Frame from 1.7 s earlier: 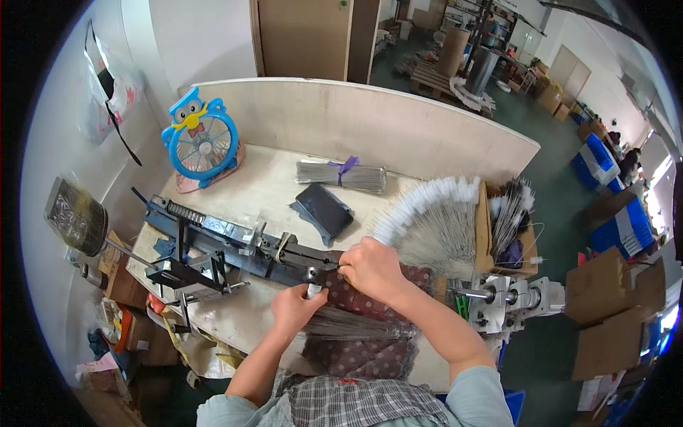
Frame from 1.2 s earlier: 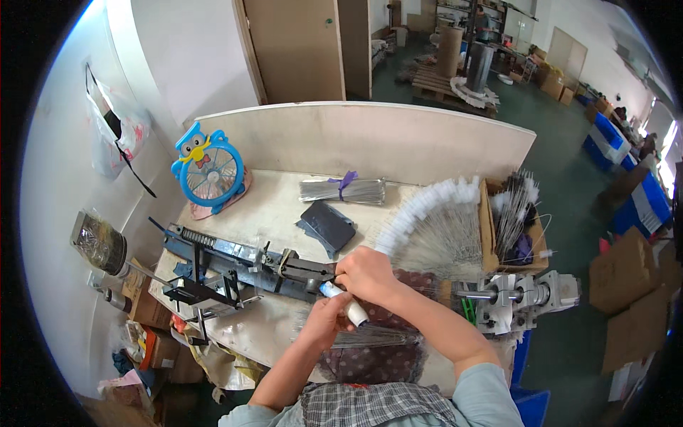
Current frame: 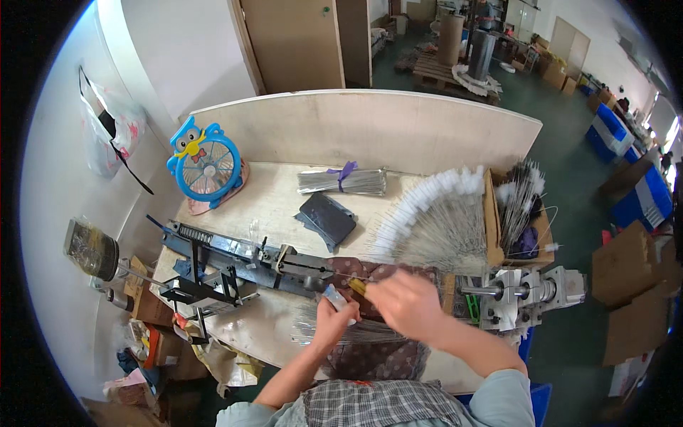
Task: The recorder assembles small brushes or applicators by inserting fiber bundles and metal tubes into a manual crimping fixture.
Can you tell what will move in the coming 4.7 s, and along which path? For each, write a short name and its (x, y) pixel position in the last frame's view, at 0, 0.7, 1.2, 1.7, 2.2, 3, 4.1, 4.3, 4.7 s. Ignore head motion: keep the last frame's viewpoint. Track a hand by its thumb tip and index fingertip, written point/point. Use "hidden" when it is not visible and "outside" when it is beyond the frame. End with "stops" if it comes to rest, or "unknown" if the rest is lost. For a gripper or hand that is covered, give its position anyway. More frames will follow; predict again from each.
small yellow two-pronged clip: (359, 287) (364, 304) (383, 272) (375, 279) (362, 277) (355, 273) (354, 273) (354, 273) (359, 279)
thin metal brush wire: (352, 278) (338, 280) (338, 280) hidden hidden hidden hidden hidden (381, 282)
white bristle tuft: hidden hidden (363, 289) (349, 273) (353, 274) (354, 272) (356, 273) (356, 274) (361, 278)
left hand: (354, 302)/(352, 306) (242, 302)/(250, 305) (355, 297)/(362, 299) (351, 281)/(357, 282) (345, 277)/(362, 282) (352, 279)/(354, 277) (354, 279)/(354, 280) (345, 279)/(353, 281) (320, 281)/(355, 277)
right hand: (371, 301)/(370, 291) (369, 307)/(376, 300) (396, 276)/(394, 266) (388, 282)/(389, 272) (365, 277)/(368, 272) (370, 285)/(366, 274) (369, 286)/(367, 273) (368, 286)/(367, 272) (386, 292)/(385, 284)

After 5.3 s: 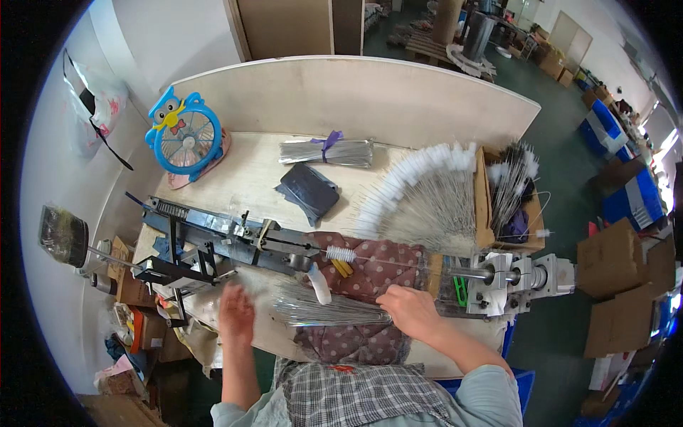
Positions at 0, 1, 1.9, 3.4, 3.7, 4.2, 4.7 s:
white-wrapped lever handle: (319, 284) (339, 286) (279, 267) (319, 281) (317, 283) stops
small yellow two-pronged clip: (341, 267) (341, 267) (341, 267) (341, 267) (341, 276) (347, 283) (379, 256)
thin metal brush wire: hidden hidden (428, 216) (344, 256) (356, 259) stops
white bristle tuft: (340, 254) (340, 254) (355, 256) hidden hidden hidden hidden
left hand: (222, 294)/(230, 287) (335, 277)/(338, 277) (435, 265)/(433, 261) (330, 278)/(329, 275) (302, 277)/(295, 275) (221, 282)/(227, 284) (365, 263)/(373, 263)
right hand: (383, 309)/(383, 306) (412, 310)/(407, 302) (456, 249)/(457, 239) (355, 283)/(354, 273) (341, 277)/(344, 267) (356, 286)/(357, 276) (390, 260)/(386, 251)

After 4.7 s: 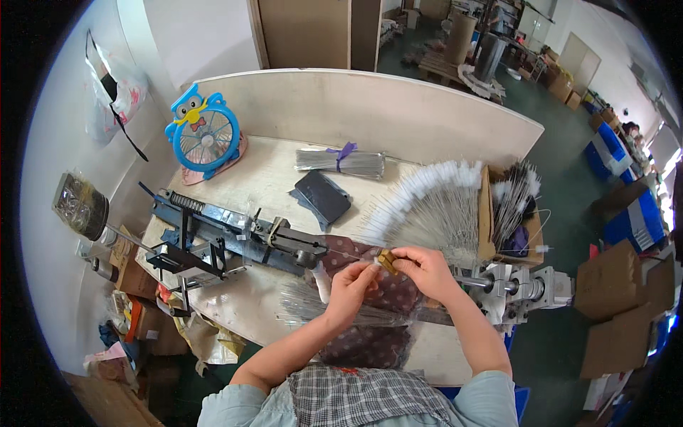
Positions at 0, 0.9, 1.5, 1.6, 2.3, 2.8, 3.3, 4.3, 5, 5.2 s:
white-wrapped lever handle: (322, 283) (322, 283) (322, 283) (322, 283) (322, 283) (322, 283) (322, 283) (322, 283) (330, 271) (326, 278)
small yellow two-pronged clip: (386, 260) (353, 252) (344, 252) (348, 252) (343, 253) (346, 251) (347, 254) (351, 270) stops
thin metal brush wire: (357, 257) hidden hidden hidden hidden hidden (364, 261) (400, 268) stops
white bristle tuft: (377, 262) (338, 251) (343, 253) (350, 255) (326, 259) (331, 256) (348, 261) stops
left hand: (372, 267)/(379, 268) (322, 249)/(349, 253) (343, 258)/(344, 259) (345, 258)/(345, 260) (331, 257)/(345, 257) (346, 257)/(346, 258) (312, 257)/(341, 255) (163, 295)/(172, 296) (332, 261)/(347, 270) (289, 270)/(316, 288)
right hand: (396, 265)/(393, 256) (354, 260)/(359, 248) (359, 266)/(357, 253) (362, 266)/(359, 252) (348, 261)/(348, 243) (360, 262)/(358, 248) (371, 271)/(376, 260) (399, 311)/(401, 312) (423, 318)/(418, 313) (458, 298)/(450, 289)

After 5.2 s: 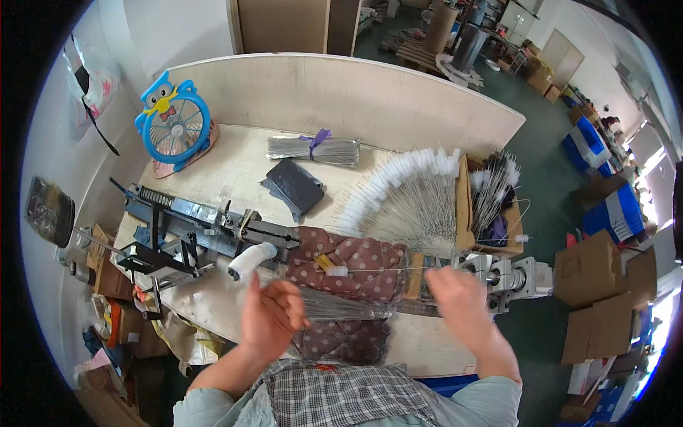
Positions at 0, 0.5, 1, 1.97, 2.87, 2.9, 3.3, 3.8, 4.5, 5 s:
white-wrapped lever handle: (251, 260) (251, 260) (251, 260) (307, 277) stops
small yellow two-pronged clip: (324, 263) (324, 263) (324, 263) (324, 263) (339, 277) (339, 275) (335, 279) (361, 265) (378, 264) (335, 250)
thin metal brush wire: (384, 269) (358, 260) hidden hidden hidden hidden hidden hidden hidden hidden
thin metal brush wire: hidden (405, 184) (353, 256) (328, 249) (337, 250) (337, 250) (337, 250) (337, 250) (337, 250) hidden
white bristle tuft: hidden hidden hidden hidden hidden hidden hidden hidden (358, 251) (329, 248)
left hand: (265, 265)/(294, 284) (415, 268)/(413, 265) (356, 294)/(360, 292) (315, 271)/(317, 273) (196, 294)/(200, 295) (189, 301)/(191, 301) (200, 287)/(211, 285) (213, 273)/(218, 275) (351, 258)/(358, 260) (323, 254)/(332, 257)
right hand: (441, 291)/(433, 282) (436, 247)/(434, 238) (363, 265)/(363, 258) (344, 269)/(343, 261) (341, 280)/(343, 271) (344, 280)/(345, 270) (339, 282)/(337, 270) (372, 267)/(366, 255) (386, 263)/(383, 254) (338, 248)/(342, 243)

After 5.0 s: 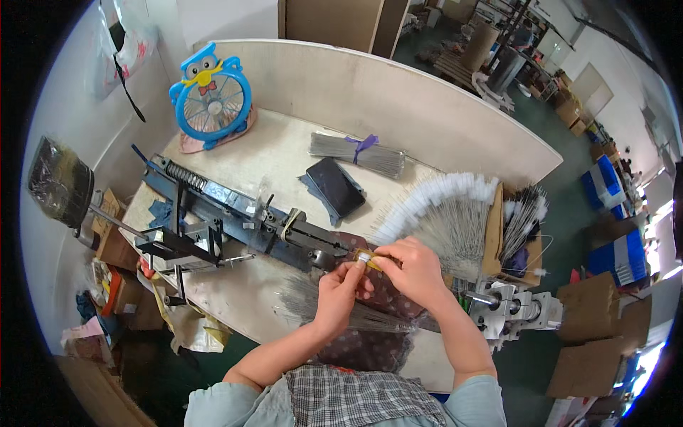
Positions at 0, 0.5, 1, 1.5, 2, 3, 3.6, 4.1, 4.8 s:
small yellow two-pronged clip: (369, 260) (367, 259) (367, 258) (366, 259) (366, 260) (363, 263) (356, 270) stops
thin metal brush wire: hidden hidden hidden hidden hidden (393, 270) (421, 277) stops
white bristle tuft: (364, 257) (368, 255) (374, 258) (365, 261) (363, 261) (385, 264) stops
left hand: (359, 264)/(367, 268) (344, 257)/(360, 261) (358, 261)/(361, 259) (353, 262)/(363, 264) (350, 261)/(364, 261) (323, 259)/(354, 258) (163, 276)/(174, 277) (233, 287)/(244, 284) (325, 290)/(348, 309)
right hand: (376, 260)/(380, 255) (366, 268)/(372, 247) (380, 273)/(380, 258) (371, 268)/(373, 253) (368, 269)/(371, 253) (395, 282)/(398, 272) (394, 324)/(394, 321) (402, 321)/(401, 315) (467, 314)/(465, 301)

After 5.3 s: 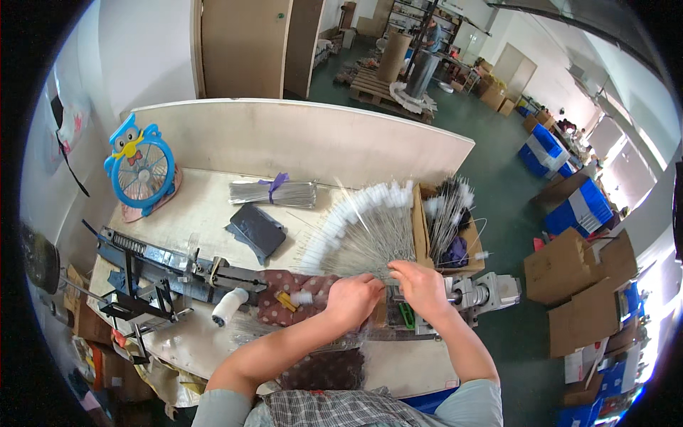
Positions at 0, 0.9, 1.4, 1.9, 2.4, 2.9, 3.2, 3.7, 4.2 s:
white-wrapped lever handle: (229, 305) (228, 309) (275, 318) (265, 315) (265, 315) (265, 315) (265, 315) hidden hidden
small yellow two-pronged clip: (287, 301) (287, 301) (287, 301) (292, 307) (301, 317) (326, 291) (322, 305) (293, 290) (290, 288)
thin metal brush wire: (363, 221) (263, 285) (274, 286) (305, 291) (305, 291) (305, 291) (305, 291) hidden hidden
white bristle tuft: hidden hidden hidden hidden hidden (316, 293) (293, 287) (283, 287) (283, 285)
left hand: (378, 294)/(377, 288) (224, 301)/(250, 312) (277, 304)/(282, 315) (240, 317)/(236, 316) (176, 321)/(183, 323) (314, 297)/(321, 301) (294, 295)/(299, 295) (280, 294)/(292, 299) (273, 290)/(288, 291)
right hand: (395, 275)/(392, 268) (272, 290)/(275, 286) (295, 294)/(294, 286) (295, 314)/(298, 306) (311, 318)/(307, 309) (336, 293)/(333, 283) (332, 305)/(328, 294) (298, 285)/(298, 280) (292, 293)/(290, 274)

